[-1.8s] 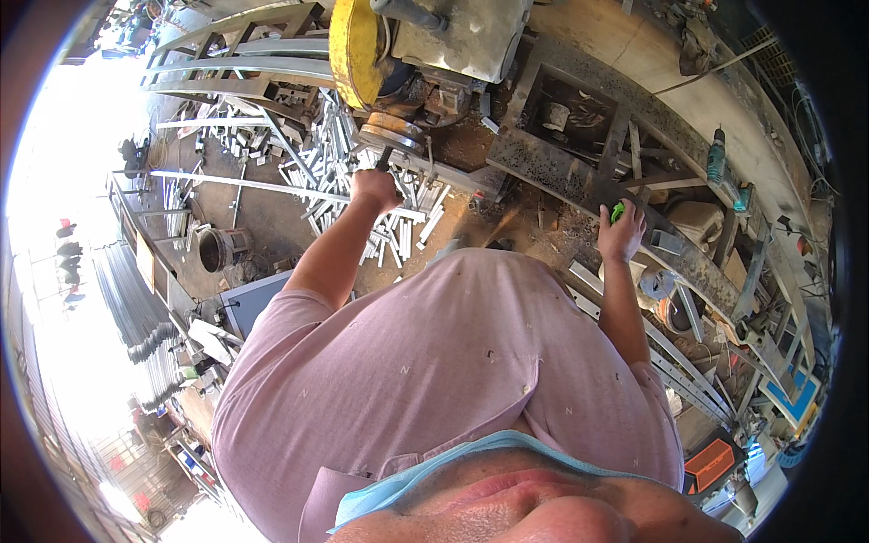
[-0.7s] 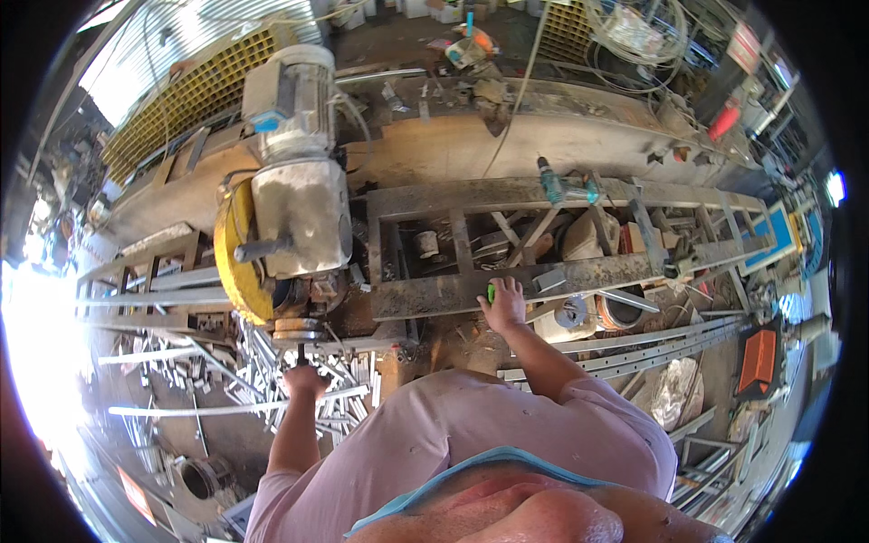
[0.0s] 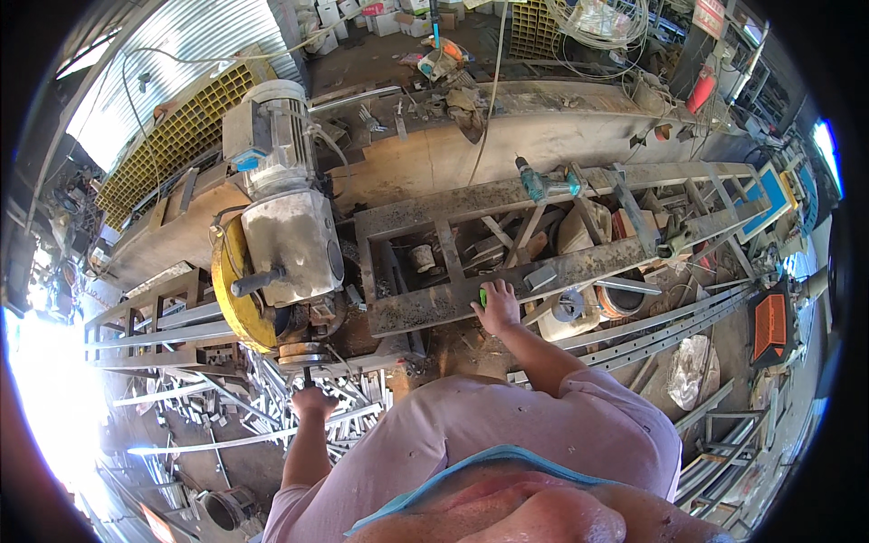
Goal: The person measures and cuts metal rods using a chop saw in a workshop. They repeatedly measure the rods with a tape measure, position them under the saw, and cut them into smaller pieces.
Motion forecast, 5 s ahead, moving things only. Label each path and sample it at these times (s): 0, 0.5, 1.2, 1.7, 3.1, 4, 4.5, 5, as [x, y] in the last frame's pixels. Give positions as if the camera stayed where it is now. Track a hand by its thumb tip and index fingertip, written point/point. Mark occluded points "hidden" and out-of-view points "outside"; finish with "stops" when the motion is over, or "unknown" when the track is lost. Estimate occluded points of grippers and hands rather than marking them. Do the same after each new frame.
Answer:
green tape measure: [483, 296] [483, 295] [483, 297] [489, 276] [456, 201] stops
short rectangular steel tube piece: hidden hidden hidden hidden hidden [311, 283] [346, 276] [384, 306]
metal vise handwheel: [311, 398] [309, 397] [309, 398] [312, 400] [318, 405] [336, 404] [315, 392] [315, 400]
left hand: [336, 398]/[317, 399] [337, 403]/[317, 402] [337, 401]/[317, 400] [336, 401]/[320, 404] [341, 404]/[329, 409] [312, 393]/[317, 396] [334, 389]/[329, 388] [382, 322]/[372, 302]
right hand: [475, 305]/[484, 286] [475, 304]/[484, 286] [475, 305]/[484, 285] [476, 281]/[489, 265] [423, 302]/[424, 299] [326, 283]/[325, 284] [375, 277]/[370, 275] [408, 317]/[404, 312]

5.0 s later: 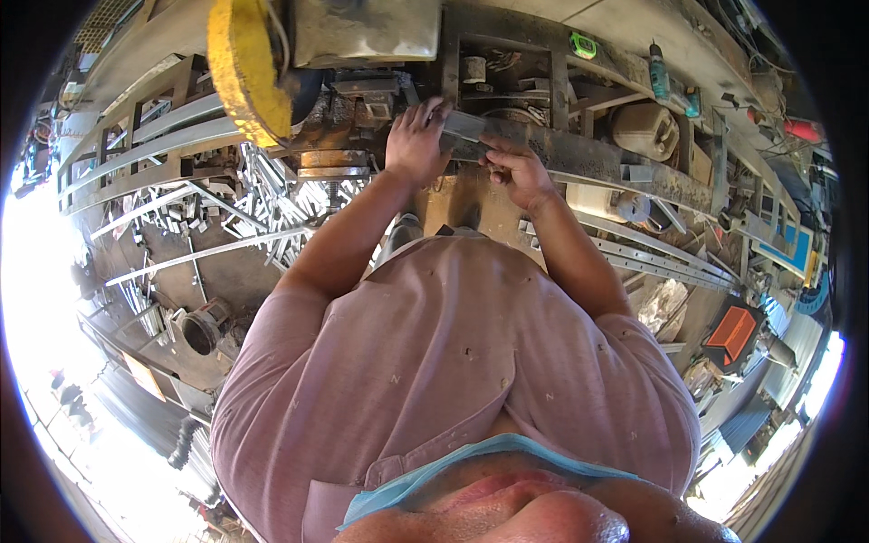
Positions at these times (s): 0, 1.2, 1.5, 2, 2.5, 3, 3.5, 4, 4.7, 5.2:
short rectangular steel tube piece: [464, 126] [519, 124] [526, 111] [501, 25] stops
long rectangular steel tube: [170, 121] [170, 121] [170, 121] [170, 121] [170, 121] [193, 114] [177, 116] [180, 116] [197, 108] [191, 111]
left hand: [450, 142]/[442, 113] [447, 150]/[436, 124] [402, 199]/[392, 186] [367, 243]/[359, 235] [258, 190]/[251, 186] [233, 102]/[242, 87] [199, 107]/[204, 90] [209, 103]/[214, 91] [227, 98]/[228, 97] [236, 96]/[240, 93]
right hand: [490, 150]/[480, 139] [524, 120]/[517, 108] [537, 120]/[538, 92] [517, 25]/[522, 34] [521, 62]/[526, 67] [562, 237]/[565, 237] [556, 255]/[562, 256] [548, 239]/[554, 238] [536, 263]/[542, 263] [524, 266]/[529, 268]

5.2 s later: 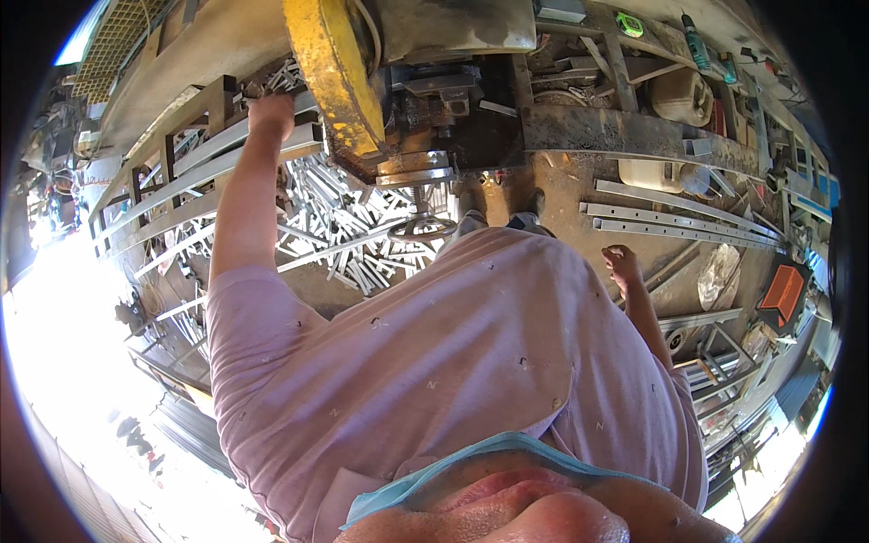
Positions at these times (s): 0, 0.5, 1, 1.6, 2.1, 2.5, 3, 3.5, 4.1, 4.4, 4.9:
long rectangular steel tube: [242, 130] [243, 128] [233, 146] stops
left hand: [282, 110]/[285, 108] [284, 109]/[287, 107] [262, 122]/[256, 114] [435, 211]/[425, 205] [449, 232]/[436, 220] [453, 223]/[449, 225] [454, 222]/[452, 223] [455, 222]/[453, 222] [446, 223]/[442, 223] [441, 226]/[437, 224] [445, 219]/[432, 220]
right hand: [601, 250]/[605, 250] [603, 247]/[606, 248] [605, 240]/[609, 241] [640, 166]/[649, 153] [622, 169]/[641, 133] [626, 167]/[648, 128] [627, 161]/[649, 127] [625, 161]/[649, 127] [621, 169]/[645, 130] [621, 172]/[643, 130] unknown

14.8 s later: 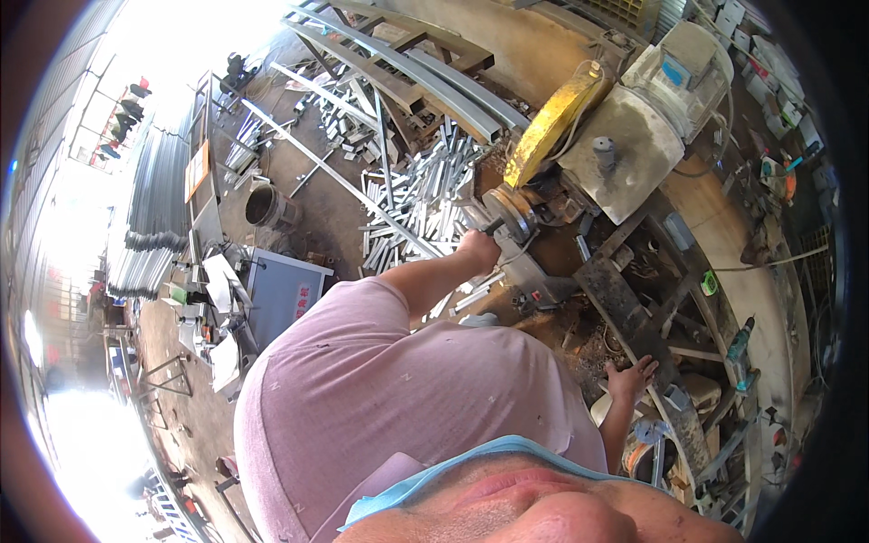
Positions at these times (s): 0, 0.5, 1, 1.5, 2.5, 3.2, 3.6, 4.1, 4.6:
small steel tube offcut: hidden hidden hidden hidden [569, 179] [609, 216] [526, 228] [420, 200] hidden
metal vise handwheel: [479, 244] [478, 245] [469, 242] [468, 244] [463, 253] [469, 248] [472, 246] stops
left hand: [483, 264]/[481, 261] [483, 264]/[480, 260] [483, 265]/[473, 254] [481, 266]/[475, 257] [465, 233]/[463, 239] [470, 229]/[468, 224] [509, 251]/[514, 217] [422, 197]/[419, 203] [443, 187]/[435, 185]
right hand: [610, 366]/[652, 354] [609, 365]/[651, 354] [605, 365]/[647, 355] [606, 365]/[647, 358] [557, 183]/[572, 179] [615, 224]/[618, 218] [557, 248]/[546, 235] [549, 272]/[540, 266] [632, 299]/[632, 300]

